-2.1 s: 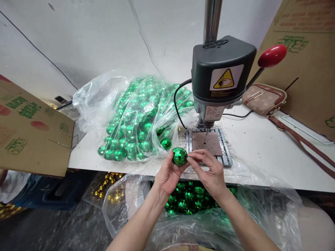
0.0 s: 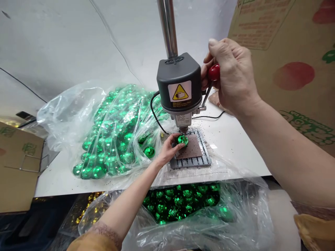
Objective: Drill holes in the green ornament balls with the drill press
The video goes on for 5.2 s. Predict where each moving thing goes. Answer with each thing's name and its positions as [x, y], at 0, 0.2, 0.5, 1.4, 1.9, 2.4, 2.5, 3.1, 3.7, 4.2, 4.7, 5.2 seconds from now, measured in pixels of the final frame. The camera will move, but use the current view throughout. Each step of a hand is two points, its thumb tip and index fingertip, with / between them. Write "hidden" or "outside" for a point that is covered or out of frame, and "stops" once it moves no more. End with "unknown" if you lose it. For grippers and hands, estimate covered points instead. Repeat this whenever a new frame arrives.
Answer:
drill press lever with red knob: hidden hidden hidden [221, 108] [224, 120] [220, 126] [220, 127] [220, 93] [220, 95] [219, 91] stops
green faceted ornament ball: [149, 152] [149, 152] [149, 152] [149, 152] [149, 152] [149, 152] [149, 152] [149, 152] [149, 152] [158, 145] [178, 142] [183, 142]
left hand: [185, 144]/[181, 134] [187, 146]/[184, 136] [192, 149]/[186, 137] [191, 149]/[186, 137] [191, 149]/[185, 138] [191, 149]/[185, 138] [191, 149]/[185, 138] [190, 147]/[183, 138] [171, 189]/[173, 177] [162, 147]/[162, 141] [178, 141]/[174, 136] [188, 146]/[180, 135]

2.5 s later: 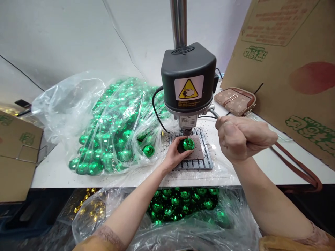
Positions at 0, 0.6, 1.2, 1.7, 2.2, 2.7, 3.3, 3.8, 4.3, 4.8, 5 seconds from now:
drill press lever with red knob: [230, 132] [237, 93] [235, 96] [238, 91] [241, 88] [241, 88] [239, 104] [234, 123] [231, 132] [234, 119] [233, 96]
green faceted ornament ball: [149, 150] [149, 150] [149, 150] [158, 144] [179, 143] [185, 143] [189, 144] [189, 145] [189, 145] [189, 145] [184, 152]
left hand: [193, 151]/[187, 138] [192, 149]/[185, 139] [169, 192]/[172, 179] [162, 148]/[163, 140] [180, 142]/[175, 136] [189, 147]/[182, 135] [193, 150]/[187, 138] [193, 150]/[187, 138] [193, 151]/[186, 138] [194, 150]/[186, 138] [192, 159]/[182, 148]
right hand: [218, 125]/[236, 144] [229, 68]/[232, 105] [227, 60]/[230, 98] [227, 57]/[230, 98] [230, 52]/[232, 98] [231, 51]/[233, 97] [237, 74]/[233, 113] [235, 106]/[238, 135] [225, 125]/[244, 142] [233, 92]/[235, 125] [229, 66]/[230, 103]

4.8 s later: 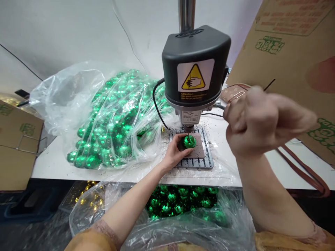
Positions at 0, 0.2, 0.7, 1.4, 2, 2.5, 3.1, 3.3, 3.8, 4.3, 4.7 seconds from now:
drill press lever with red knob: [246, 116] [248, 88] [249, 89] [252, 90] [254, 88] [255, 87] [253, 87] [250, 103] [241, 122] [236, 130] [232, 134]
green faceted ornament ball: [189, 142] [184, 150] hidden hidden hidden hidden hidden hidden hidden hidden hidden
green faceted ornament ball: hidden hidden hidden [149, 134] [172, 142] [183, 139] [188, 142] stops
left hand: [194, 148]/[187, 135] [191, 157]/[182, 145] [149, 146]/[156, 142] [152, 140]/[151, 128] [174, 141]/[170, 134] [187, 144]/[181, 132] [193, 148]/[187, 134] stops
right hand: [248, 82]/[246, 123] [247, 47]/[243, 97] [250, 51]/[240, 95] [252, 52]/[243, 99] [253, 49]/[246, 100] [260, 44]/[246, 99] [255, 50]/[249, 101] [251, 73]/[245, 118] [243, 112]/[249, 135] [231, 126]/[247, 144] [220, 132]/[239, 149]

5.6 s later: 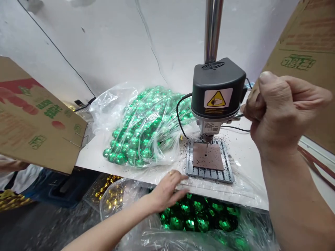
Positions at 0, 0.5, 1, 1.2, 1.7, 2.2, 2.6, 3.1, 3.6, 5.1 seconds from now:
drill press lever with red knob: [263, 102] [264, 105] [265, 104] [267, 102] [272, 102] [272, 101] [270, 101] [261, 131] [257, 137] [266, 107]
green faceted ornament ball: hidden hidden [177, 136] [187, 147] [198, 147] [202, 149] [207, 151] [207, 152] [207, 151] hidden
left hand: [186, 190]/[189, 178] [168, 140]/[174, 137] [179, 141]/[178, 131] [187, 145]/[187, 139] [203, 152]/[199, 141] [207, 155]/[202, 143] [212, 157]/[206, 144] [212, 158]/[206, 144] [213, 158]/[206, 145] [160, 139]/[164, 132]
right hand: [260, 79]/[257, 108] [259, 80]/[256, 110] [265, 76]/[258, 111] [265, 74]/[259, 109] [267, 73]/[259, 109] [269, 72]/[261, 110] [265, 75]/[262, 111] [264, 113]/[259, 143] [257, 131]/[271, 150] [265, 78]/[257, 112]

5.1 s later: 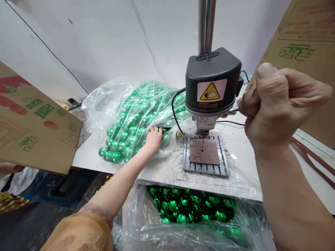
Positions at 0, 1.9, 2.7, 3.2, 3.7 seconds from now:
drill press lever with red knob: [262, 100] [268, 96] [256, 125] [250, 134] hidden
left hand: [156, 137]/[161, 129] [207, 152]/[204, 139] [209, 153]/[203, 140] stops
right hand: [260, 68]/[252, 105] [260, 65]/[258, 105] [261, 107]/[261, 138] [247, 128]/[265, 146] unknown

